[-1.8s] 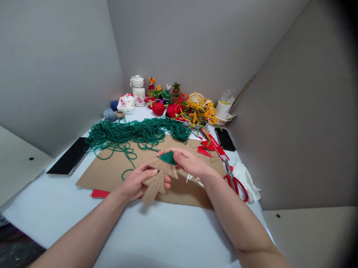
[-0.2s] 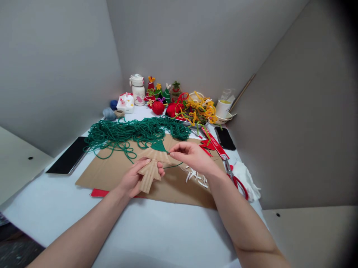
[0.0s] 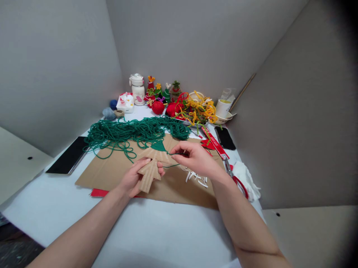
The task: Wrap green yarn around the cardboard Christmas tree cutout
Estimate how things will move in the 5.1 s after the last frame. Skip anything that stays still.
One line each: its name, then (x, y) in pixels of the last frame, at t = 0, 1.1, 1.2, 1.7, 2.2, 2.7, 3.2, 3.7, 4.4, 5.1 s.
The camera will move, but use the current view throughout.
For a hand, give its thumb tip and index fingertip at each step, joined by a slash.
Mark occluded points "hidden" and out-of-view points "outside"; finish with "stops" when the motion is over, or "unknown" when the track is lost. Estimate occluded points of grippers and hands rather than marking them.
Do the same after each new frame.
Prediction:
cardboard Christmas tree cutout: (153, 162) (159, 184) (159, 184) (158, 185) (159, 186) (161, 181) (159, 158) (145, 156) (149, 151) (149, 149)
green yarn strand: (169, 154) (169, 170) (169, 170) (167, 170) (166, 168) (166, 167) (173, 167) (158, 158) (158, 157) (163, 153)
left hand: (151, 160)/(157, 163) (159, 176)/(164, 181) (159, 177)/(164, 181) (158, 178)/(164, 180) (160, 180)/(165, 181) (164, 174)/(163, 175) (151, 162)/(148, 154) (162, 165)/(165, 164) (160, 163)/(161, 165) (154, 160)/(155, 165)
right hand: (175, 156)/(172, 156) (173, 173)/(173, 175) (172, 174)/(173, 176) (169, 176)/(171, 174) (167, 175)/(170, 172) (167, 169)/(171, 168) (169, 152)/(173, 154) (161, 152)/(165, 156) (161, 155)/(164, 157) (164, 153)/(166, 156)

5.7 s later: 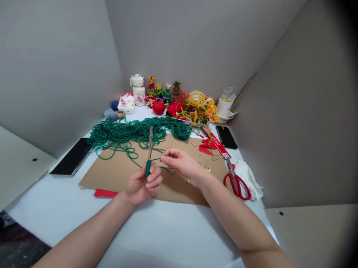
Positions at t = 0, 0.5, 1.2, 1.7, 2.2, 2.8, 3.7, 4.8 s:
cardboard Christmas tree cutout: (150, 152) (146, 164) (156, 143) (151, 144) (151, 144) (153, 145) (147, 144) (151, 156)
green yarn strand: (159, 159) (153, 167) (167, 150) (163, 153) (161, 155) (158, 157) (160, 154) (158, 166)
left hand: (151, 166)/(149, 174) (145, 179)/(142, 190) (154, 158)/(160, 157) (152, 155)/(155, 157) (151, 156)/(153, 158) (155, 159)/(155, 162) (150, 156)/(149, 159) (157, 171)/(150, 172)
right hand: (161, 158)/(163, 161) (155, 170)/(154, 172) (168, 148)/(170, 152) (164, 153)/(166, 155) (162, 156)/(163, 159) (159, 156)/(160, 158) (161, 154)/(163, 156) (159, 164)/(158, 155)

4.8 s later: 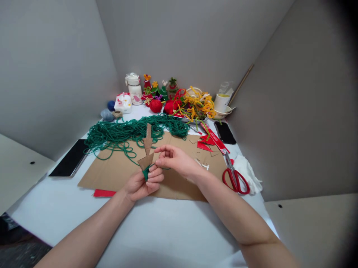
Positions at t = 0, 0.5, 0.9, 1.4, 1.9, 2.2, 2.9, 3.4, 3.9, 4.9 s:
cardboard Christmas tree cutout: (147, 154) (149, 155) (151, 147) (150, 145) (151, 145) (151, 145) (147, 143) (150, 144) (156, 148) (145, 158)
green yarn strand: (155, 164) (156, 161) (161, 154) (163, 151) (159, 153) (159, 153) (158, 152) (160, 154) (162, 153) (154, 163)
left hand: (154, 169)/(147, 171) (157, 169)/(151, 169) (154, 161)/(155, 154) (154, 156)/(154, 157) (153, 156)/(149, 154) (151, 155)/(147, 156) (147, 154)/(146, 157) (149, 155)/(150, 156) (151, 159)/(154, 159) (153, 171)/(148, 174)
right hand: (156, 162)/(155, 154) (156, 160)/(158, 159) (162, 151)/(165, 153) (162, 149)/(163, 148) (162, 153)/(162, 156) (162, 152)/(164, 155) (160, 152)/(160, 156) (160, 154)/(160, 155) (160, 155)/(159, 153) (154, 163)/(155, 164)

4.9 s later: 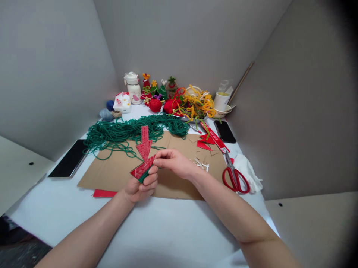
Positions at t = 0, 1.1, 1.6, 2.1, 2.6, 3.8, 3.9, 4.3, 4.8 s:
cardboard Christmas tree cutout: (144, 158) (148, 142) (144, 141) (150, 146) (144, 150) (139, 150) (139, 150) (142, 148) (146, 145)
green yarn strand: (153, 163) (158, 150) (155, 151) (155, 152) (154, 155) (154, 154) (154, 154) (157, 152) (157, 150)
left hand: (152, 171)/(147, 173) (148, 154)/(150, 154) (145, 154)/(145, 154) (148, 156)/(148, 158) (146, 170)/(143, 169) (149, 166)/(143, 167) (148, 167)/(142, 168) (151, 162)/(154, 161) (148, 154)/(149, 158)
right hand: (154, 163)/(155, 164) (159, 149)/(160, 152) (158, 151)/(158, 153) (158, 152)/(157, 152) (156, 154)/(155, 155) (155, 154)/(156, 156) (155, 154)/(155, 155) (157, 150)/(158, 153) (158, 150)/(157, 152)

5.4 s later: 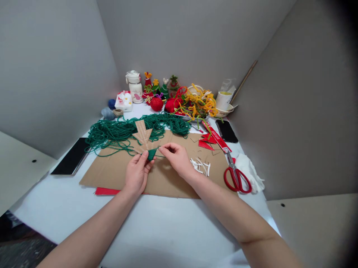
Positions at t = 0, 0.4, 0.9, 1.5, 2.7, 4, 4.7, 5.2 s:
cardboard Christmas tree cutout: (145, 143) (149, 142) (152, 146) (145, 152) (149, 141) (153, 141) (148, 141) (147, 142)
green yarn strand: (159, 148) (160, 151) (157, 154) (154, 159) (160, 151) stops
left hand: (149, 152)/(150, 154) (151, 153)/(152, 154) (154, 157)/(155, 159) (154, 168)/(148, 169) (152, 154)/(152, 154) (149, 153)/(150, 155) (150, 153)/(147, 159) (149, 153)/(146, 159)
right hand: (161, 148)/(160, 151) (160, 150)/(161, 152) (159, 153)/(159, 153) (156, 157)/(155, 157) (161, 149)/(161, 153) (158, 151)/(161, 157) (153, 158)/(160, 163) (152, 159)/(157, 163)

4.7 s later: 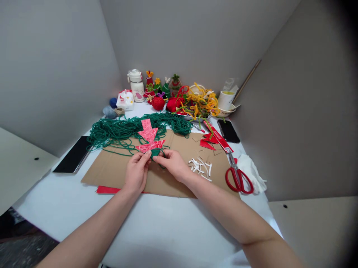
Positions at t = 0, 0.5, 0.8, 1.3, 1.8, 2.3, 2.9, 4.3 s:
cardboard Christmas tree cutout: (150, 140) (149, 141) (147, 141) (149, 141) (149, 139) (158, 132) (158, 153) (156, 158)
green yarn strand: (162, 153) (160, 152) (159, 154) (161, 153) (161, 151) (162, 152) (171, 153) (170, 156)
left hand: (151, 153)/(149, 158) (150, 152)/(147, 158) (149, 151)/(146, 158) (151, 153)/(148, 159) (151, 153)/(149, 158) (149, 152)/(146, 145) (152, 156)/(157, 149) (153, 157)/(162, 159)
right hand: (154, 157)/(162, 162) (153, 159)/(158, 163) (152, 161)/(157, 165) (153, 159)/(160, 163) (154, 157)/(160, 161) (169, 146)/(174, 150) (174, 156)/(177, 158) (177, 156)/(170, 157)

